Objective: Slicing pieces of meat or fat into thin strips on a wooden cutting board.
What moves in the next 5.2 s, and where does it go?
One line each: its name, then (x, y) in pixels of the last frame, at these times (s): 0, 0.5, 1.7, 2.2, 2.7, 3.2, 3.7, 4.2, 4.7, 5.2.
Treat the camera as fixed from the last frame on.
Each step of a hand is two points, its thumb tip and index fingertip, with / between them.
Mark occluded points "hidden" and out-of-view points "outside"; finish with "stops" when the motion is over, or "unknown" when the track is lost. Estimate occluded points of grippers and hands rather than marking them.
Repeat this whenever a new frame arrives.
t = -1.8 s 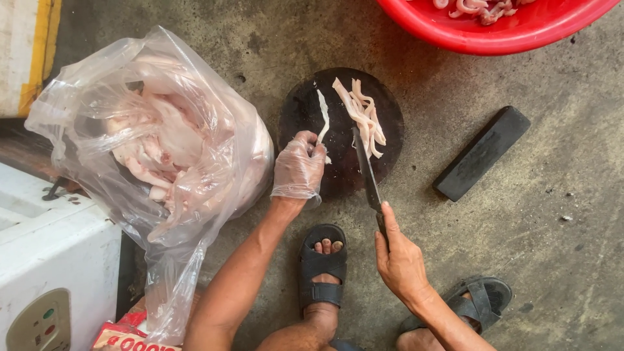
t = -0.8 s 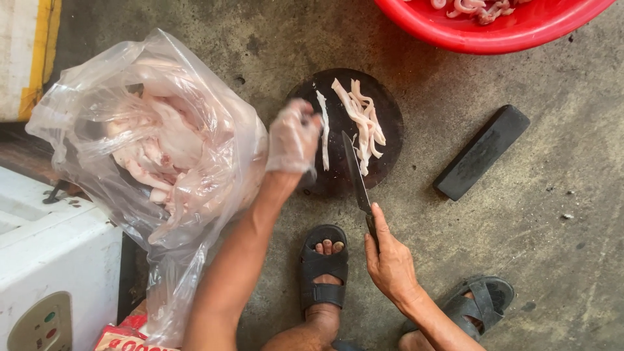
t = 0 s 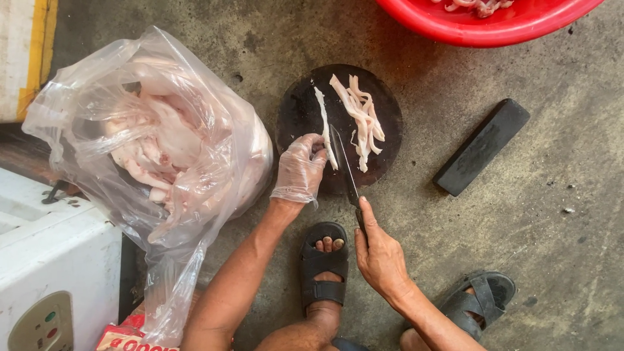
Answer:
kitchen knife: (351, 181) (345, 179) (341, 174) (343, 172) (343, 169) (342, 164) (342, 163) (341, 157) (331, 134) (362, 202)
thin white fat strip: (326, 128) (327, 126) (326, 124) (325, 123) (325, 120) (324, 119) (324, 116) (325, 115) (325, 115) (329, 131)
left hand: (324, 155)/(322, 142) (321, 155)/(325, 140) (324, 148)/(321, 137) (326, 148)/(324, 134) (327, 147)/(326, 138) (326, 146)/(325, 136) (325, 145)/(325, 134) (325, 141)/(325, 131) (328, 142)/(324, 129) (312, 145)/(311, 134)
right hand: (359, 234)/(367, 198) (356, 231)/(360, 195) (358, 226)/(357, 191) (358, 223)/(357, 189) (357, 219)/(351, 186) (357, 213)/(349, 181) (357, 212)/(349, 178) (356, 206)/(347, 172) (349, 182)/(340, 148) (383, 257)/(382, 220)

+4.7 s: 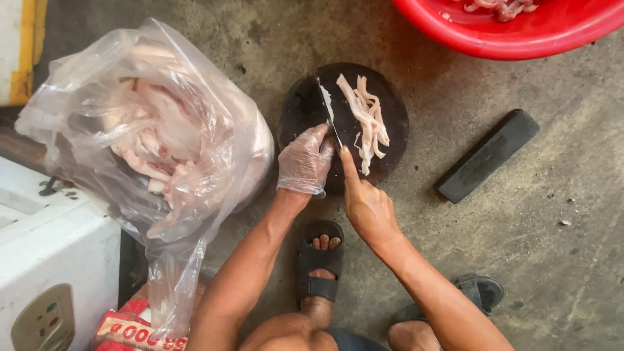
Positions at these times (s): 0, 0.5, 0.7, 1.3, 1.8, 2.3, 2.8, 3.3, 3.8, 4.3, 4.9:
kitchen knife: (336, 134) (363, 205) (365, 211) (388, 206) (362, 204) (343, 195) (371, 201) (398, 198) (397, 194) (398, 189) (380, 196)
thin white fat strip: (331, 113) (335, 132) (331, 132) (333, 125) (333, 124) (323, 127) hidden hidden hidden hidden hidden
long pale pink fat strip: hidden hidden hidden hidden hidden hidden hidden (385, 169) (381, 165) hidden (363, 183)
left hand: (332, 141)/(329, 127) (315, 146)/(315, 134) (328, 153)/(318, 123) (337, 152)/(333, 119) (319, 144)/(325, 123) (322, 143)/(322, 118) (531, 2)/outside (333, 97)/(337, 85) (346, 112)/(341, 97) (368, 207)/(368, 203) (332, 97)/(322, 100)
right hand: (351, 185)/(345, 150) (379, 262)/(382, 226) (382, 268)/(386, 230) (392, 264)/(403, 221) (369, 245)/(374, 209) (358, 240)/(358, 203) (370, 251)/(384, 213) (385, 248)/(406, 212) (384, 246)/(407, 210) (384, 241)/(407, 205) (378, 241)/(394, 208)

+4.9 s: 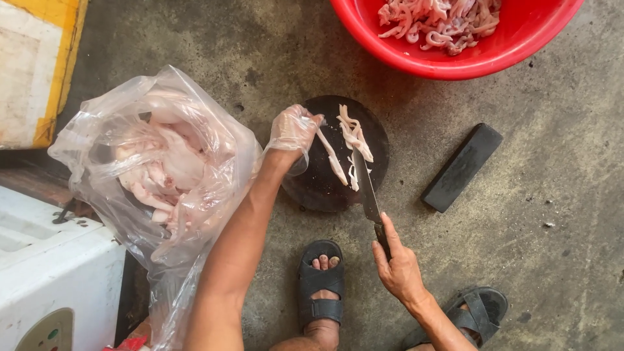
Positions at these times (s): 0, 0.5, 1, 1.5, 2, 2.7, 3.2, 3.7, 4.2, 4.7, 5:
kitchen knife: (371, 203) (362, 203) (354, 195) (354, 194) (350, 191) (353, 195) (373, 227) (376, 221) (383, 214) (377, 209) (379, 205)
long pale pink fat strip: (331, 154) (327, 140) (324, 136) (317, 124) (312, 116) (316, 131) (360, 162) (360, 162) (337, 159) (342, 174) (347, 200)
left hand: (318, 121)/(311, 125) (331, 168)/(331, 157) (327, 170)/(330, 160) (328, 169)/(328, 161) (327, 167)/(328, 154) (326, 164)/(326, 158) (331, 183)/(328, 181) (427, 57)/(418, 19) (310, 137)/(317, 122) (337, 174)/(336, 168) (347, 213)/(343, 213)
right hand: (376, 247)/(385, 212) (375, 245)/(377, 209) (376, 245)/(373, 207) (376, 245)/(373, 207) (370, 241)/(367, 205) (372, 241)/(364, 207) (392, 279)/(394, 241) (389, 269)/(395, 230) (389, 261)/(398, 224) (384, 255)/(392, 217) (385, 253)/(394, 216)

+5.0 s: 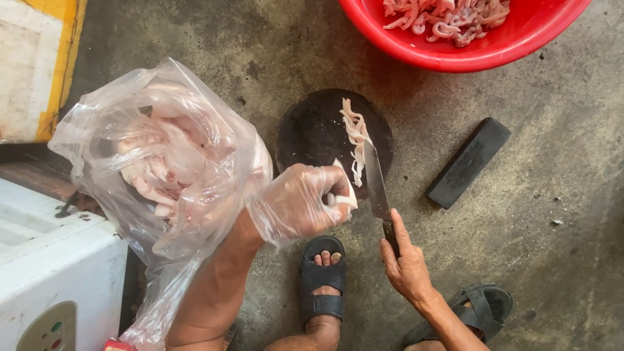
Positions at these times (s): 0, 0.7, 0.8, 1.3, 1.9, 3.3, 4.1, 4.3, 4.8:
kitchen knife: (379, 197) (354, 181) (348, 174) (337, 163) (335, 163) (335, 172) (350, 174) (350, 189) (342, 173)
long pale pink fat strip: (345, 190) (330, 155) (330, 155) (328, 152) (327, 151) (335, 161) (339, 159) stops
left hand: (345, 203)/(341, 203) (297, 118)/(300, 107) (301, 129)/(302, 120) (313, 133)/(313, 126) (315, 128)/(314, 120) (308, 119)/(311, 113) (303, 167)/(300, 165) (298, 171)/(299, 170) (322, 184)/(317, 190)
right hand: (384, 246)/(394, 209) (367, 228)/(372, 193) (365, 222)/(366, 187) (356, 205)/(348, 173) (351, 208)/(344, 174) (354, 226)/(349, 190) (365, 222)/(370, 188) (364, 236)/(365, 201) (351, 218)/(347, 185)

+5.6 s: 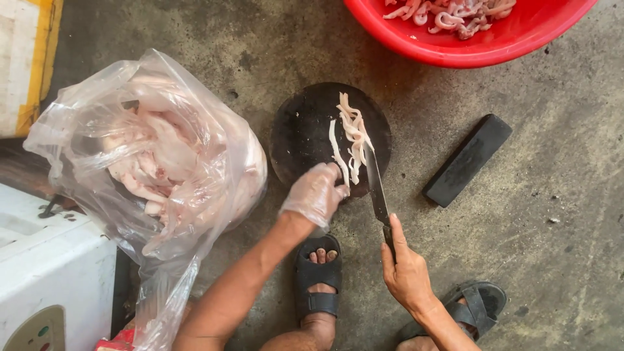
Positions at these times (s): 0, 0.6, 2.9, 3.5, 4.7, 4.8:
kitchen knife: (378, 199) (385, 197) (401, 197) (396, 193) (373, 196) (373, 196)
long pale pink fat strip: (337, 154) (336, 172) hidden hidden hidden hidden
pale fat strip: hidden hidden hidden (340, 177) (317, 147) (318, 149)
left hand: (343, 189)/(334, 179) (314, 162)/(315, 160) (358, 151)/(355, 144) (337, 166)/(336, 156) (334, 184)/(339, 179) (338, 188)/(341, 186)
right hand: (385, 249)/(396, 215) (387, 247)/(401, 212) (394, 247)/(413, 212) (390, 244)/(408, 208) (384, 245)/(392, 209) (384, 245)/(392, 209)

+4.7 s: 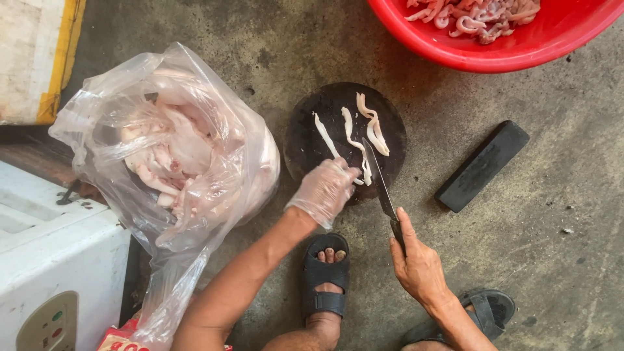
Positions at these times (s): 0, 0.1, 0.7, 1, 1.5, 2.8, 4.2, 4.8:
kitchen knife: (384, 195) (384, 195) (362, 202) (351, 202) (420, 187) (404, 192) (400, 223) (403, 215)
wavy pale fat strip: (357, 144) (357, 144) (357, 144) (357, 144) (357, 144) (369, 165) (340, 149) (355, 172)
left hand: (346, 182)/(350, 177) (349, 186)/(352, 184) (327, 149)/(326, 126) (329, 154)/(330, 135) (454, 39)/(454, 5) (356, 159)/(357, 154) (356, 177)/(356, 166) (377, 141)/(385, 134)
right hand: (394, 245)/(404, 209) (394, 245)/(403, 209) (377, 245)/(371, 215) (368, 242)/(364, 212) (408, 242)/(422, 210) (398, 241)/(409, 210) (412, 265)/(409, 237) (412, 259)/(413, 228)

